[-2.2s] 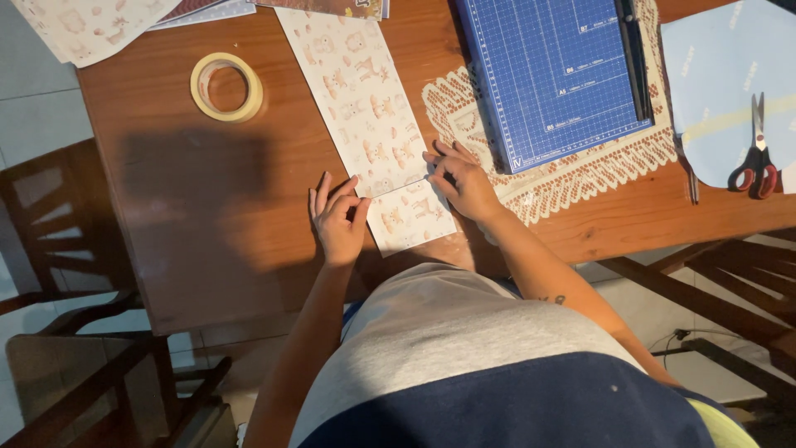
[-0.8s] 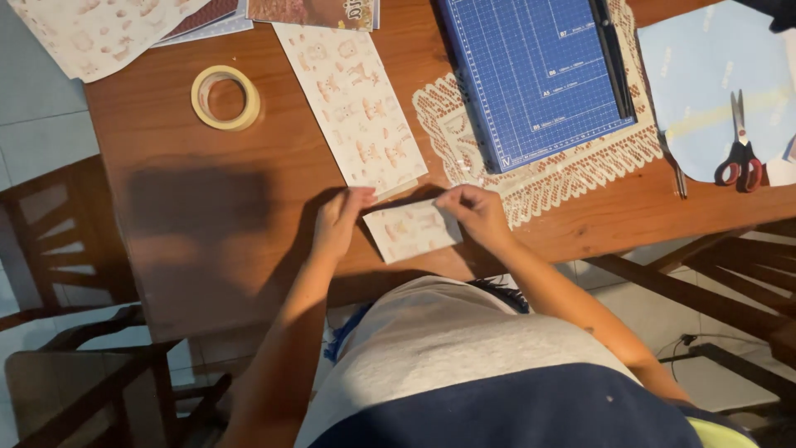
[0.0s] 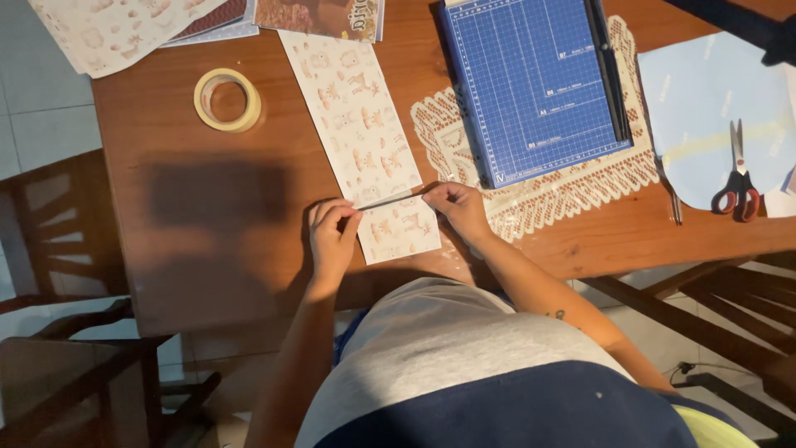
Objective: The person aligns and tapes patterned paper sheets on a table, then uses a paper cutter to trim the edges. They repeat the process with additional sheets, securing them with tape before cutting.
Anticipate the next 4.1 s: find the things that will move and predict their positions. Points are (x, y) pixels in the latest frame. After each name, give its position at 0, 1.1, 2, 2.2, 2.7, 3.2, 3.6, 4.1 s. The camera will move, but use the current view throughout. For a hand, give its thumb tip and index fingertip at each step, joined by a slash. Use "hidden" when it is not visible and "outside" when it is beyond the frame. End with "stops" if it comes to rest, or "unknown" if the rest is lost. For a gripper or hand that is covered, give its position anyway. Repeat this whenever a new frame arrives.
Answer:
left hand: (359, 213)/(356, 216) (353, 199)/(347, 210) stops
right hand: (424, 194)/(428, 194) (407, 177)/(417, 184) stops

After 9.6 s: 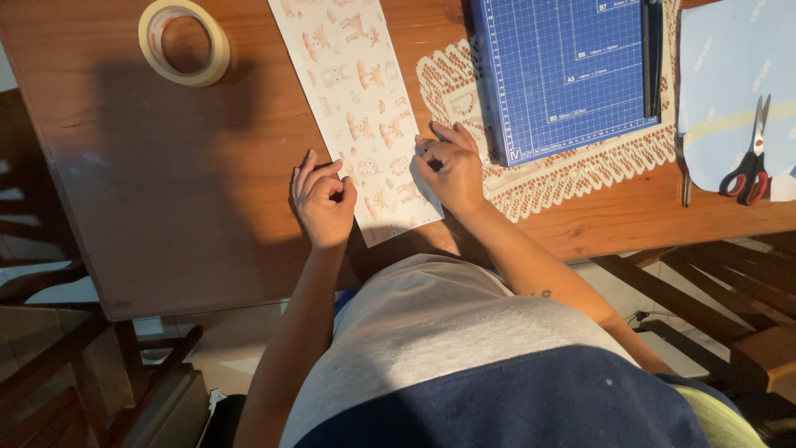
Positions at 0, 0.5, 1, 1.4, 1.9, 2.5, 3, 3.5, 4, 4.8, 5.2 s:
left hand: (347, 179)/(344, 195) (348, 179)/(344, 195) (348, 180)/(344, 195) (348, 178)/(344, 195) (348, 179)/(344, 196) (346, 175)/(338, 179) (383, 198)/(372, 171) (377, 225)/(345, 183) (381, 227)/(346, 187) (379, 222)/(358, 185) (402, 236)/(374, 209)
right hand: (417, 159)/(426, 164) (416, 159)/(426, 163) (416, 158)/(425, 164) (416, 157)/(425, 164) (417, 157)/(425, 164) (417, 157)/(427, 153) (395, 176)/(387, 168) (434, 177)/(419, 157) (444, 175)/(427, 158) (445, 171)/(430, 154) (406, 163)/(418, 153)

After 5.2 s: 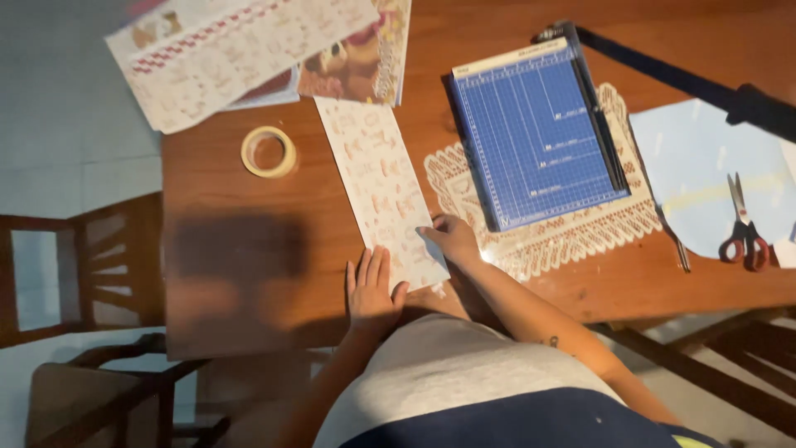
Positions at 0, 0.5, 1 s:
small animal-patterned paper piece: (412, 261) (520, 294) (522, 253)
long animal-patterned paper strip: (374, 168) (416, 209) (404, 184)
left hand: (408, 282)/(387, 252) (410, 230)/(413, 228) (369, 193)/(352, 183)
right hand: (419, 229)/(430, 227) (505, 248)/(512, 250) (524, 222)/(530, 218)

